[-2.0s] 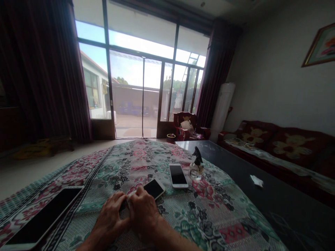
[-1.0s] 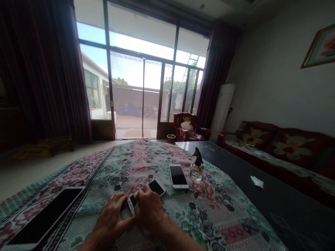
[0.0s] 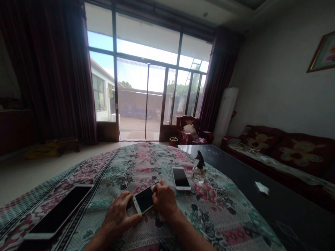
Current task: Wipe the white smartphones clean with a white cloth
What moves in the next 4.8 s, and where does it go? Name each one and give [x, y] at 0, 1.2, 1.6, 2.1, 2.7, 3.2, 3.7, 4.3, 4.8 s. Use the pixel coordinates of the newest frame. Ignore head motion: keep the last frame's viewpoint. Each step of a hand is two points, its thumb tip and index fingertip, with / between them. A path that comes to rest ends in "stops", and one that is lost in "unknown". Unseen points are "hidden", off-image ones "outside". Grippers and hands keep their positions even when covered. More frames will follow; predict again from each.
white smartphone: [146, 199] [149, 197] [151, 193] [149, 197] [151, 192] [149, 197] [147, 200] [151, 197] [149, 201]
small white cloth: [153, 188] [160, 189] [143, 199] [162, 186] [138, 201] [164, 184] [161, 188] [140, 201] [162, 185]
left hand: [137, 213]/[136, 197] [136, 213]/[135, 196] [135, 213]/[135, 196] [135, 212]/[134, 196] [135, 212]/[134, 196] [136, 213]/[135, 197] [132, 217]/[133, 196] [132, 219]/[134, 198] [133, 220]/[136, 199]
right hand: [157, 193]/[154, 192] [165, 193]/[160, 194] [146, 204]/[144, 207] [168, 190]/[162, 189] [141, 209]/[138, 207] [168, 188]/[163, 186] [165, 191]/[161, 193] [146, 206]/[139, 206] [166, 190]/[160, 189]

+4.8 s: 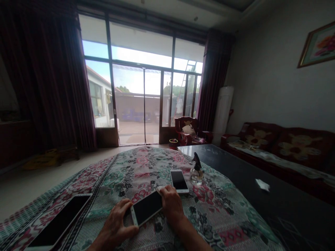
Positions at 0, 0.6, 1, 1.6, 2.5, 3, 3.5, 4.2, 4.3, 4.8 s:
small white cloth: [160, 190] [141, 201] [160, 189] [154, 192] [145, 197] [151, 191] [155, 188] [146, 196] [152, 192] [145, 198]
right hand: [164, 195]/[158, 194] [145, 210]/[139, 205] [165, 194]/[157, 189] unknown

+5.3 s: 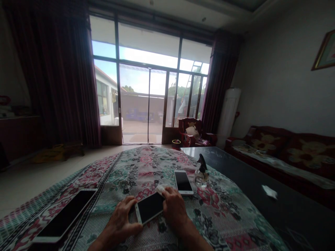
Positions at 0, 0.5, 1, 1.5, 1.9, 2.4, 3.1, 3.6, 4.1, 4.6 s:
small white cloth: [160, 190] [164, 188] [153, 195] [158, 191] [151, 196] [162, 188] [156, 192] [149, 197] [159, 190] [146, 200]
right hand: [167, 201]/[159, 194] [169, 200]/[163, 190] [161, 208]/[153, 202] [164, 205]/[157, 197] [160, 208]/[152, 203] [168, 201]/[161, 194] [163, 205]/[155, 198] [158, 212]/[149, 204] [165, 202]/[157, 195] [155, 215]/[146, 207]

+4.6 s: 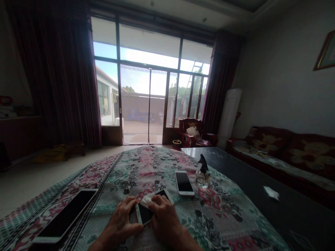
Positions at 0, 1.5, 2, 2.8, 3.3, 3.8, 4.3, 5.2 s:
small white cloth: [147, 200] [159, 190] [142, 202] [145, 201] [164, 188] [144, 202] [161, 191] [159, 192]
right hand: [155, 216]/[147, 207] [165, 204]/[157, 194] [148, 215]/[142, 208] [150, 215]/[144, 206] [170, 198]/[164, 191] [151, 218]/[145, 210] [166, 203]/[159, 196] [166, 204]/[158, 197]

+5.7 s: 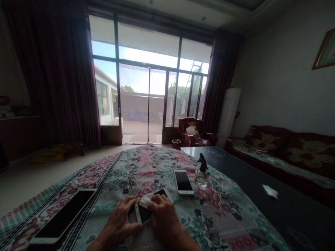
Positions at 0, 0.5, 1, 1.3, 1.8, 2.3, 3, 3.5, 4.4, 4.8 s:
small white cloth: [146, 201] [159, 191] [155, 193] [154, 193] [157, 190] [157, 190] [148, 197] [148, 201] [162, 192] [158, 193]
right hand: [154, 215]/[146, 208] [166, 201]/[158, 196] [163, 205]/[155, 200] [162, 206]/[154, 199] [164, 203]/[156, 197] [163, 202]/[155, 194] [154, 208]/[147, 203] [155, 216]/[149, 211] [168, 202]/[162, 200] [166, 203]/[159, 201]

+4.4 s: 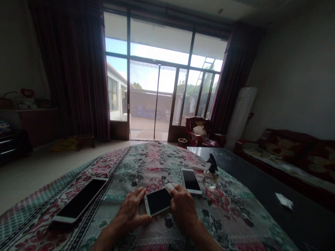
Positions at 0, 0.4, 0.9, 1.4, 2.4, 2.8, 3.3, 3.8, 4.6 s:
white smartphone: [159, 200] [157, 202] [154, 200] [156, 200] [148, 193] [150, 194] [146, 193] [148, 194] [150, 194]
small white cloth: [170, 188] [166, 189] [166, 189] [166, 185] [161, 180] [165, 181] [161, 182] [164, 180] [165, 180]
left hand: [145, 216]/[148, 192] [142, 218]/[147, 194] [151, 214]/[150, 187] [154, 214]/[160, 187] [146, 204]/[155, 179] [149, 205]/[158, 180] [148, 199]/[155, 176] [149, 201]/[156, 177] [150, 202]/[158, 177]
right hand: [175, 199]/[169, 196] [173, 200]/[167, 197] [174, 198]/[167, 197] [174, 195]/[167, 191] [169, 192]/[161, 185] [172, 189]/[164, 183] [169, 193]/[161, 183] [171, 191]/[163, 181] [172, 189]/[164, 182]

